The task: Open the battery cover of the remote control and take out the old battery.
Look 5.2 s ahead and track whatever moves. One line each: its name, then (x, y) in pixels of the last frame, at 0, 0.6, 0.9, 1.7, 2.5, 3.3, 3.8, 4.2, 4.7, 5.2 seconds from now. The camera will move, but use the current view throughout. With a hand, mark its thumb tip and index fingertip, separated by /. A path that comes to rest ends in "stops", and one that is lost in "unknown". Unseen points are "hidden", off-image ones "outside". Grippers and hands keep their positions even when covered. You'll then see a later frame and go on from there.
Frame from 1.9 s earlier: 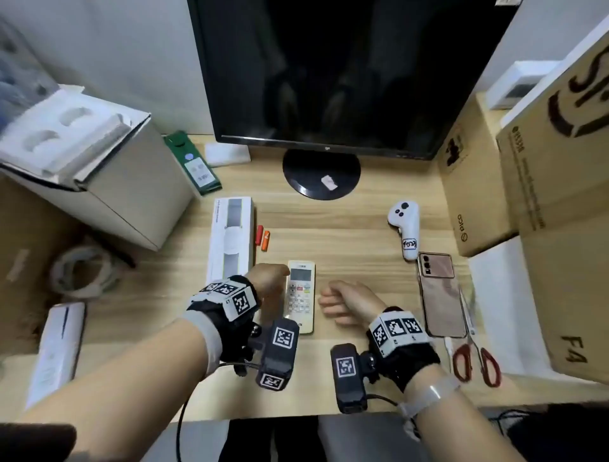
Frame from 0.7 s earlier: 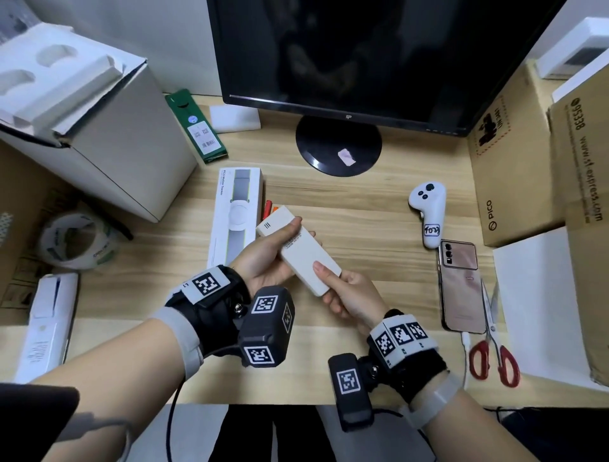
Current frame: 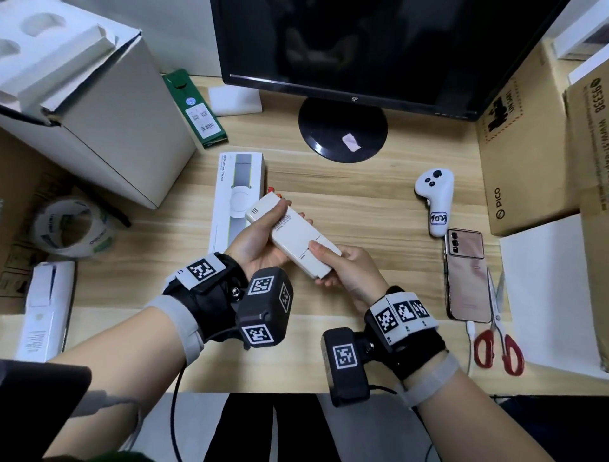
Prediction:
white remote control: (293, 235) (280, 232) (289, 237) (292, 238) (294, 226) (321, 241) (306, 258) (305, 260) (304, 263) (303, 266)
white battery cover: (321, 259) (345, 268) (342, 257) (338, 253) stops
dark blue battery: hidden (302, 253) (310, 260) (314, 260) (316, 246) (343, 219) (325, 232) (325, 233) (324, 240) (329, 240)
dark blue battery: hidden (306, 258) (314, 266) (319, 265) (321, 249) (348, 215) (329, 229) (328, 230) (327, 234) (322, 233)
left hand: (289, 204)/(297, 207) (279, 204)/(283, 202) (288, 207)/(295, 204) (292, 209)/(299, 205) (298, 200)/(294, 201) (314, 242)/(306, 239) (323, 269)/(325, 266) (320, 270)/(321, 268) (319, 273)/(320, 270) (317, 276)/(320, 276)
right hand: (310, 242)/(310, 257) (340, 266)/(340, 254) (341, 250)/(346, 240) (306, 271)/(318, 246) (308, 260)/(321, 237) (346, 223)/(347, 212) (314, 234)/(319, 222) (313, 234)/(319, 230) (321, 240)/(315, 227) (317, 237)/(310, 234)

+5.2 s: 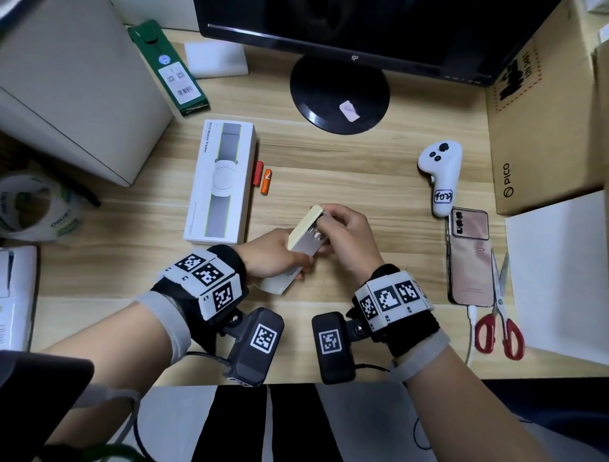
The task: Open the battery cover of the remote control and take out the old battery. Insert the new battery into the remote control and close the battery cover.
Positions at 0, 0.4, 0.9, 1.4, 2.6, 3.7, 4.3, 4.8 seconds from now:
white remote control: (296, 250) (293, 248) (303, 251) (322, 194) (304, 199) (282, 197) (283, 195) (233, 162)
dark blue battery: (325, 221) (329, 221) hidden hidden hidden hidden (352, 213) hidden
dark blue battery: (317, 213) (313, 211) (329, 222) (309, 225) hidden (334, 226) (346, 213) hidden
left hand: (312, 260)/(315, 261) (312, 254)/(316, 252) (311, 262)/(324, 247) (312, 187)/(316, 172) (302, 186)/(316, 178) (275, 175)/(291, 173) (276, 173)/(293, 170) (215, 143)/(238, 143)
right hand: (312, 218)/(304, 214) (337, 205)/(317, 198) (331, 202)/(324, 218) (316, 221)/(315, 234) (294, 240)/(305, 258) (334, 211)/(331, 215) (344, 219)/(343, 202) (295, 183)/(296, 173)

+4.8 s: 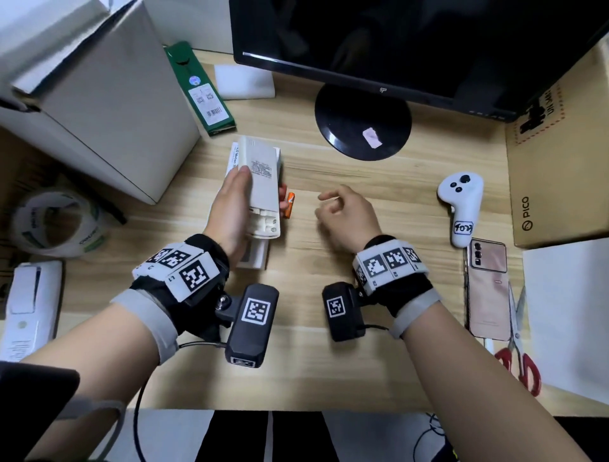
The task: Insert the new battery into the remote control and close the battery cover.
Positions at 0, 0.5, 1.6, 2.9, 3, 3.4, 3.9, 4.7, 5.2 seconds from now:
white remote control: (261, 188) (248, 182) (291, 205) (288, 206) (289, 205) stops
orange battery: (289, 205) (289, 198) (311, 230) (295, 239) (294, 238) (298, 239) (294, 242) stops
left hand: (246, 169)/(267, 169) (236, 162)/(255, 164) (269, 178)/(309, 192) (273, 184)/(298, 194) (273, 183)/(297, 194) (289, 185)/(302, 189) (283, 185)/(302, 187) (297, 192)/(301, 189) (289, 190)/(298, 183)
right hand: (319, 209)/(319, 199) (283, 207)/(287, 193) (315, 233)/(313, 219) (312, 236)/(305, 225) (310, 235)/(311, 225) (310, 232)/(313, 229) (309, 239)/(296, 238) (306, 222)/(292, 231) (290, 229)/(295, 233)

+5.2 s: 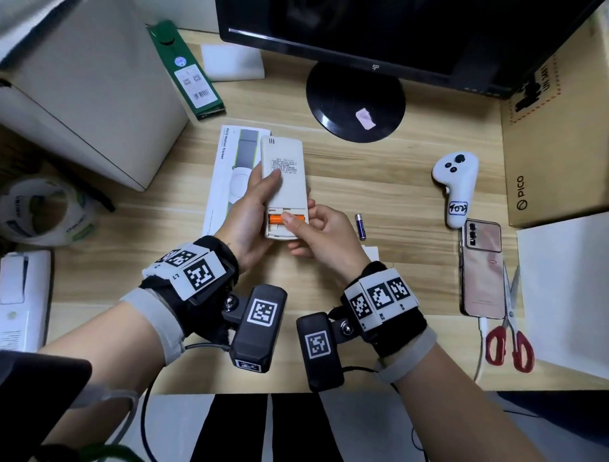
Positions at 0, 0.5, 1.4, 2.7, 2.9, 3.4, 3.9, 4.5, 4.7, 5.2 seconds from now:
white remote control: (285, 188) (244, 157) (255, 163) (291, 189) (291, 193) (295, 197) (290, 206) (296, 211) (297, 209) (300, 203)
white battery cover: (371, 253) (371, 253) (371, 253) (371, 253) (371, 253) (371, 253) (363, 261) (348, 244) (334, 255) (326, 248)
orange battery: (285, 219) (252, 191) (262, 196) (298, 221) (298, 224) (300, 229) (297, 239) (311, 241) (314, 237) hidden
red battery: hidden (274, 175) (298, 186) (303, 230) (302, 234) (300, 240) (298, 248) (316, 250) (311, 254) hidden
left hand: (280, 172)/(290, 165) (231, 139)/(232, 123) (238, 144)/(242, 125) (278, 173)/(278, 151) (278, 177)/(278, 154) (278, 179)/(281, 158) (288, 189)/(298, 187) (296, 201)/(302, 191) (296, 197)/(304, 190) (297, 195)/(305, 189)
right hand: (283, 213)/(288, 216) (289, 185)/(294, 186) (298, 187)/(299, 174) (283, 228)/(288, 218) (281, 232)/(289, 222) (286, 237)/(288, 234) (363, 243)/(383, 241) (344, 242)/(346, 233) (326, 248)/(326, 238) (323, 235)/(325, 232)

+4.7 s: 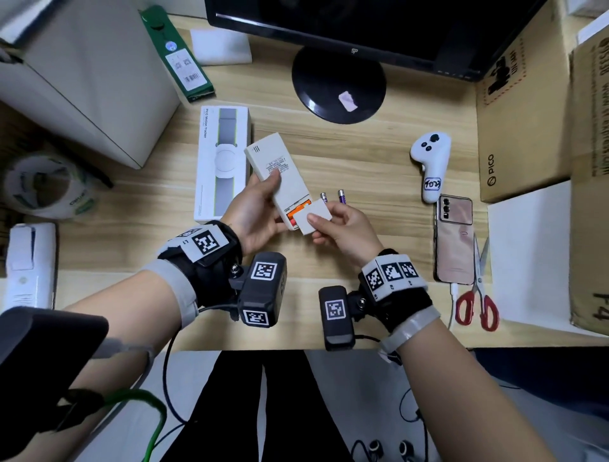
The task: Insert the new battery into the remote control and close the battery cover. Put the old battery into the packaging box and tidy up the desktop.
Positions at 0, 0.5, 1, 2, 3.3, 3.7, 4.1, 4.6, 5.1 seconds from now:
white remote control: (282, 181) (282, 175) (277, 180) (272, 179) (294, 192) (294, 216) stops
white battery cover: (312, 217) (305, 211) (302, 212) (299, 206) hidden hidden hidden hidden hidden
long white packaging box: (223, 162) (223, 162) (223, 162) (223, 162) (223, 162) (225, 164) (237, 150) (287, 148) (291, 157)
left hand: (280, 171)/(288, 164) (281, 168)/(288, 162) (275, 170)/(282, 163) (289, 194)/(281, 167) (234, 166)/(246, 155) (246, 181)/(197, 151) (257, 177)/(237, 165) (289, 190)/(266, 131) (285, 195)/(271, 146)
right hand: (309, 218)/(310, 210) (306, 207)/(308, 204) (307, 205)/(315, 206) (305, 202)/(308, 202) (285, 208)/(287, 209) (307, 214)/(312, 208) (279, 187)/(281, 190) (286, 171)/(286, 178) (293, 209)/(313, 162)

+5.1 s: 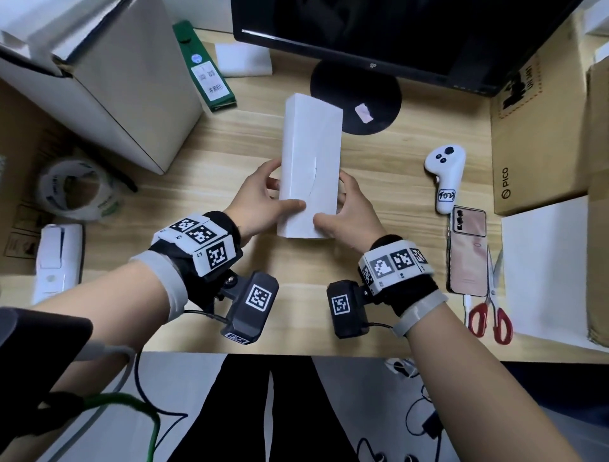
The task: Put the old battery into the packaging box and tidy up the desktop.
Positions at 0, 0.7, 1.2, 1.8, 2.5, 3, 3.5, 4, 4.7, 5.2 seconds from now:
dark blue battery: hidden hidden hidden hidden (358, 209) (351, 188) (342, 161) (290, 194) hidden hidden
dark blue battery: hidden hidden hidden hidden (351, 210) (343, 186) (334, 155) (281, 188) hidden hidden
long white packaging box: (310, 167) (291, 160) (310, 184) (308, 201) (289, 175) (302, 174) (310, 172) (309, 173) (298, 172) (302, 184)
left hand: (303, 203)/(291, 156) (307, 179)/(288, 168) (286, 206)/(272, 160) (258, 155)/(253, 172) (214, 152)/(224, 156) (254, 159)/(249, 139) (245, 159)/(256, 164) (247, 169)/(257, 172) (239, 196)/(254, 166) (259, 190)/(262, 174)
right hand: (311, 217)/(331, 172) (351, 187)/(337, 156) (367, 169)/(365, 170) (385, 163)/(377, 158) (345, 213)/(367, 202) (357, 226)/(357, 215) (332, 165)/(317, 157) (300, 183)/(298, 194) (357, 129)/(351, 129) (341, 158)/(338, 175)

